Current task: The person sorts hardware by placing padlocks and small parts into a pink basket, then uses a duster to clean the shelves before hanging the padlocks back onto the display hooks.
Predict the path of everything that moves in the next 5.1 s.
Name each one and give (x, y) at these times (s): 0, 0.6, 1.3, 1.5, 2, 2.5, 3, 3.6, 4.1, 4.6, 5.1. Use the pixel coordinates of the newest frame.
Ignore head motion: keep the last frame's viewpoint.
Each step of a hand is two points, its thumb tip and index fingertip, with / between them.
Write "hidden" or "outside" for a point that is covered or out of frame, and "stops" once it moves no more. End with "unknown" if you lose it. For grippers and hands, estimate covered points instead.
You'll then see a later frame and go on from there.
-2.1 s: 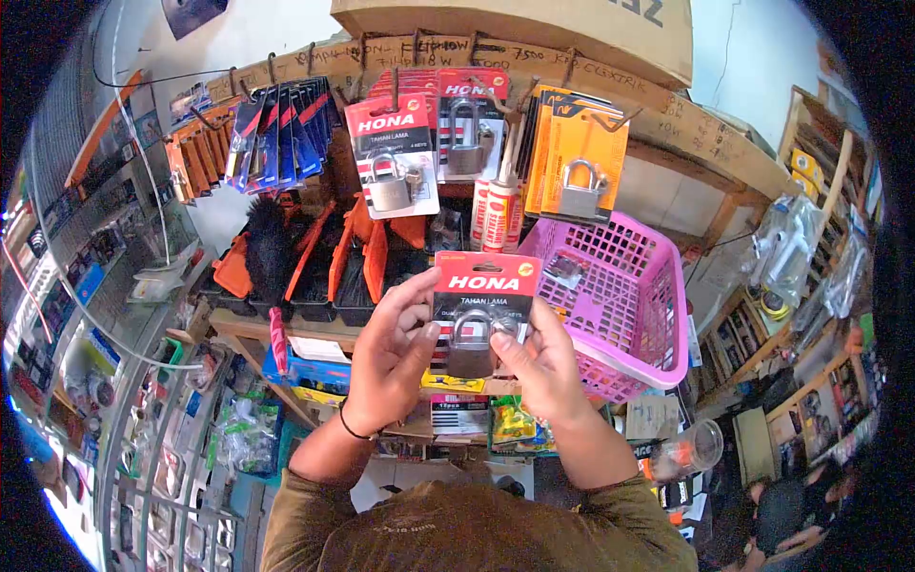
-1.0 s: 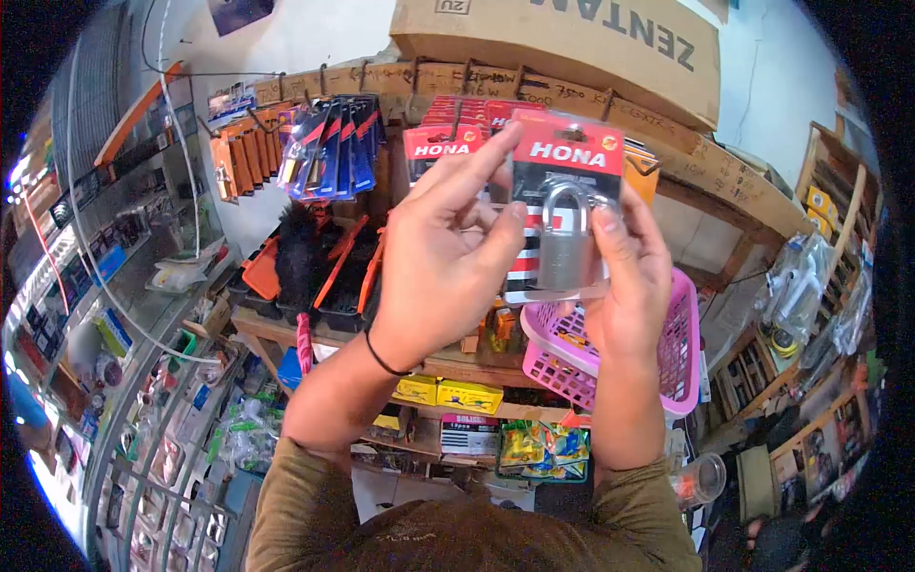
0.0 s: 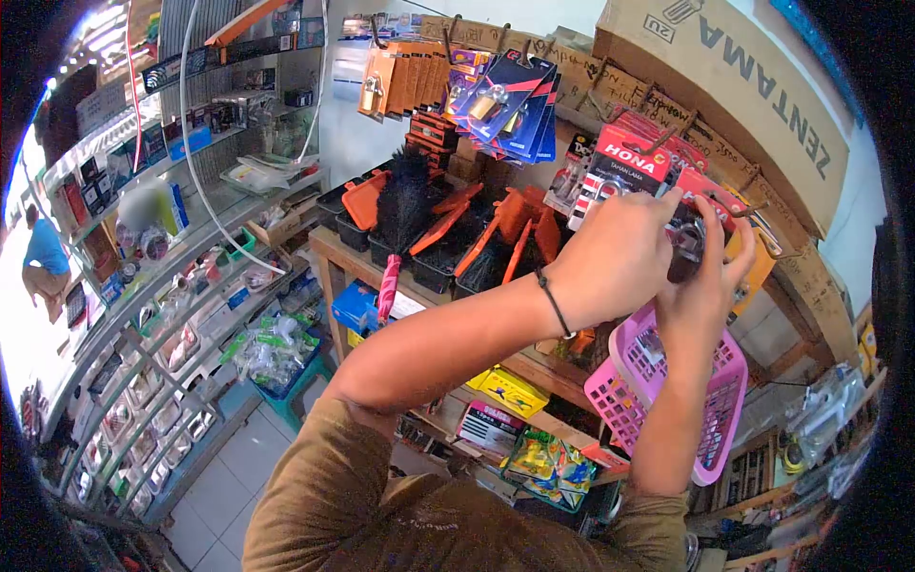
red HONA padlock pack: (698, 222) (685, 179) (672, 191) stops
red HONA padlock pack: (653, 345) (653, 345) (653, 345) (653, 345) (653, 345) (653, 345) (650, 352) (712, 359) (588, 403) (326, 454) (334, 420)
black feather duster with pink handle: (402, 219) (402, 219) (402, 219) (402, 219) (402, 219) (402, 219) (402, 219) (402, 219) (402, 219) (401, 216) (410, 270)
left hand: (657, 232)/(672, 192) (658, 258)/(657, 241) (680, 317)/(686, 289) (703, 360)/(711, 342) (695, 441)/(706, 431) (658, 367)/(651, 353) (655, 372)/(637, 357) (705, 386)/(702, 336) (606, 435)/(620, 375) (286, 455)/(337, 425) (301, 420)/(321, 387)
right hand: (661, 251)/(707, 197) (656, 202)/(680, 158) (666, 300)/(697, 253) (680, 409)/(700, 376) (754, 435)/(753, 425) (711, 422)/(706, 412) (678, 427)/(678, 424) (744, 355)/(747, 355) (685, 422)/(661, 408) (399, 255)/(378, 277) (453, 378)/(449, 382)

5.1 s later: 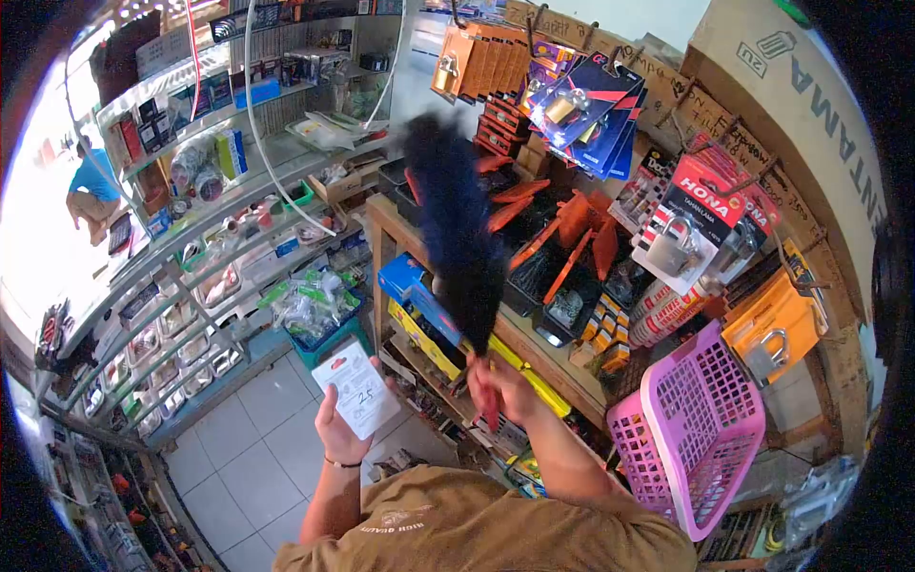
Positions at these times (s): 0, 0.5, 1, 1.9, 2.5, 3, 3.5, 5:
red HONA padlock pack: (356, 390) (371, 379) (378, 380) (425, 353) (430, 380) (466, 361) (485, 362) (469, 426)
black feather duster with pink handle: (462, 257) (422, 385) (427, 384) (428, 419) (472, 403) (508, 396) (521, 395) (505, 307)
left hand: (323, 385)/(350, 356) (335, 358)/(377, 329) (341, 356)/(385, 321) (384, 353)/(419, 328) (423, 345)/(466, 333) (458, 337)/(500, 335) (489, 346)/(518, 333) (455, 384)/(468, 392)
right hand: (482, 373)/(477, 377) (497, 466)/(499, 457) (506, 473)/(509, 466) (518, 488)/(523, 482) (516, 495)/(521, 494) (515, 503)/(520, 509) (516, 505)/(521, 513) (489, 436)/(497, 443)

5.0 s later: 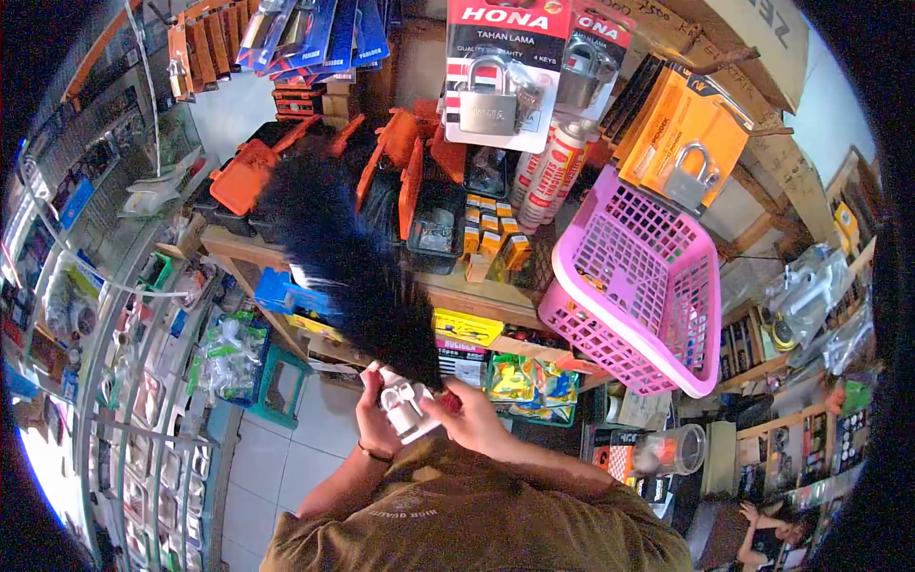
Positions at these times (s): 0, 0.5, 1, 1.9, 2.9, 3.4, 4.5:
red HONA padlock pack: (405, 403) (330, 365) (357, 323) (319, 356) (288, 414) (389, 338) (601, 126)
black feather duster with pink handle: (357, 272) (394, 367) (385, 379) (397, 348) (280, 181) (284, 172) (284, 172)
left hand: (365, 371)/(382, 372) (284, 357)/(310, 326) (285, 333)/(335, 301) (263, 341)/(302, 303) (238, 417)/(272, 377) (331, 325)/(390, 268) (632, 81)/(609, 29)
right hand: (425, 407)/(440, 406) (480, 444)/(490, 449) (491, 435)/(503, 440) (482, 424)/(492, 435) (266, 237)/(267, 249) (437, 358)/(439, 287) (653, 160)/(716, 110)

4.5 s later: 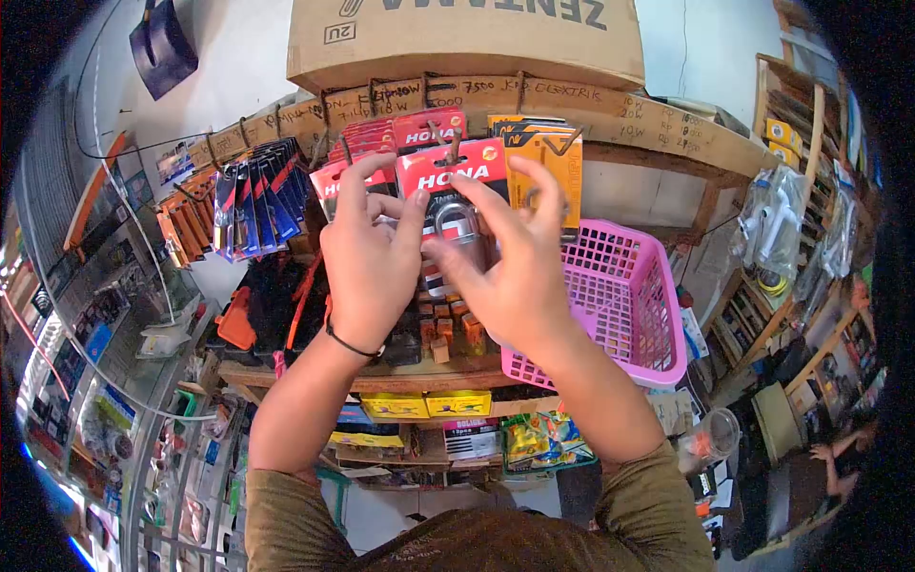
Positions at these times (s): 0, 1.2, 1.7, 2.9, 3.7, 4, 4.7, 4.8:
red HONA padlock pack: (455, 214) (440, 170) stops
black feather duster with pink handle: (272, 303) (272, 303) (272, 303) (269, 317) (356, 446) (363, 449) (399, 457) (412, 443)
small orange padlock pack: hidden (571, 329) (531, 361) (322, 504) hidden hidden (326, 396) (332, 405)
left hand: (419, 194)/(397, 164) (581, 329)/(572, 323) (547, 351)/(535, 351) (281, 507)/(303, 481) (248, 435)/(268, 399) (255, 430)/(274, 397) (286, 415)/(322, 372) (301, 416)/(332, 378)
right hand: (456, 237)/(484, 173) (625, 326)/(621, 319) (600, 343)/(596, 336) (276, 366)/(280, 382) (463, 482)/(464, 475) (473, 481)/(480, 475) (514, 483)/(520, 477) (520, 487)/(532, 483)

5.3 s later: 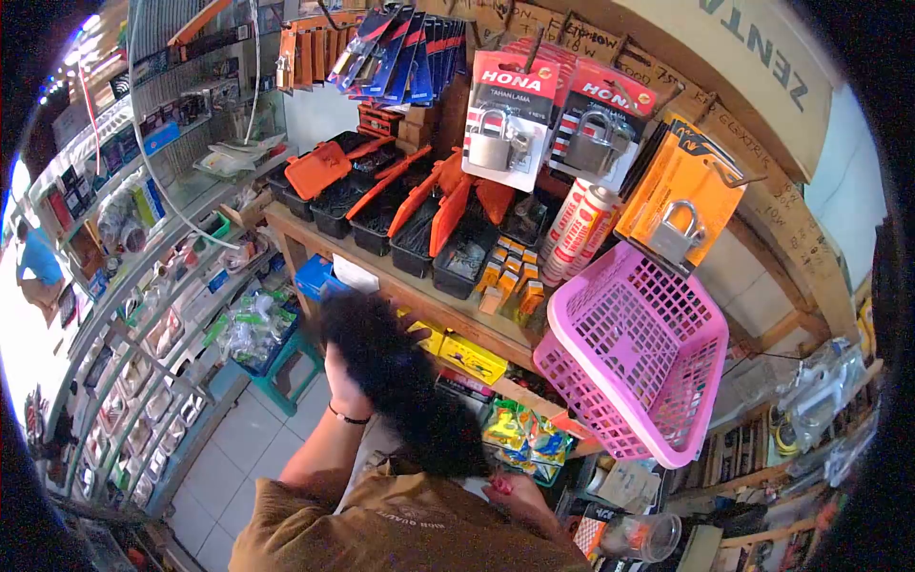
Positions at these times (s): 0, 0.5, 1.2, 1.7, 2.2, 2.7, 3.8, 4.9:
black feather duster with pink handle: (412, 393) (432, 378) (415, 351) (388, 361) (338, 336) (347, 182) stops
small orange padlock pack: (357, 317) (360, 347) (333, 306) (321, 321) (308, 336) (294, 353) (251, 109) (289, 58)
left hand: (341, 319)/(391, 303) (341, 326)/(370, 305) (306, 298)/(350, 275) (305, 286)/(350, 266) (272, 306)/(301, 286) (291, 357)/(289, 346) (281, 141)/(234, 107) (290, 73)/(278, 55)
right hand: (487, 490)/(494, 488) (494, 494)/(496, 487) (469, 471)/(470, 467) (467, 461)/(472, 456) (424, 436)/(431, 440) (328, 226)/(321, 238) (276, 146)/(276, 152) (281, 92)/(273, 113)

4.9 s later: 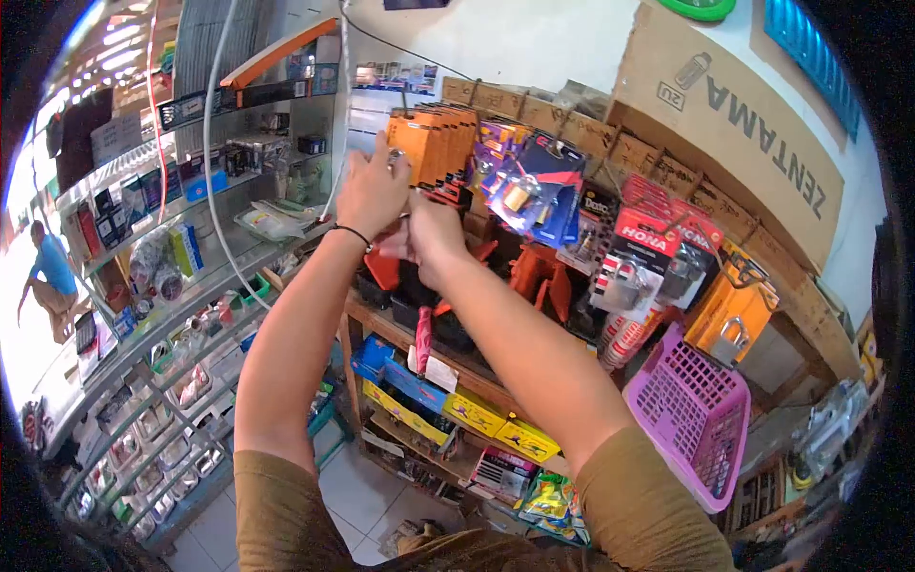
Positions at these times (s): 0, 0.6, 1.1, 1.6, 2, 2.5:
small orange padlock pack: (406, 150) (476, 165) hidden hidden hidden hidden
pink plastic basket: (689, 415) (689, 415) (695, 418) (706, 421) (672, 442) (672, 442)
left hand: (401, 164)/(382, 139) (530, 385)/(527, 350) (652, 456)/(665, 436) (675, 476)/(689, 451) (473, 562)/(476, 555) outside
right hand: (405, 190)/(390, 209) (577, 477)/(574, 475) (670, 498)/(674, 504) (692, 492)/(694, 494) (588, 554)/(593, 552) (471, 561)/(473, 558)

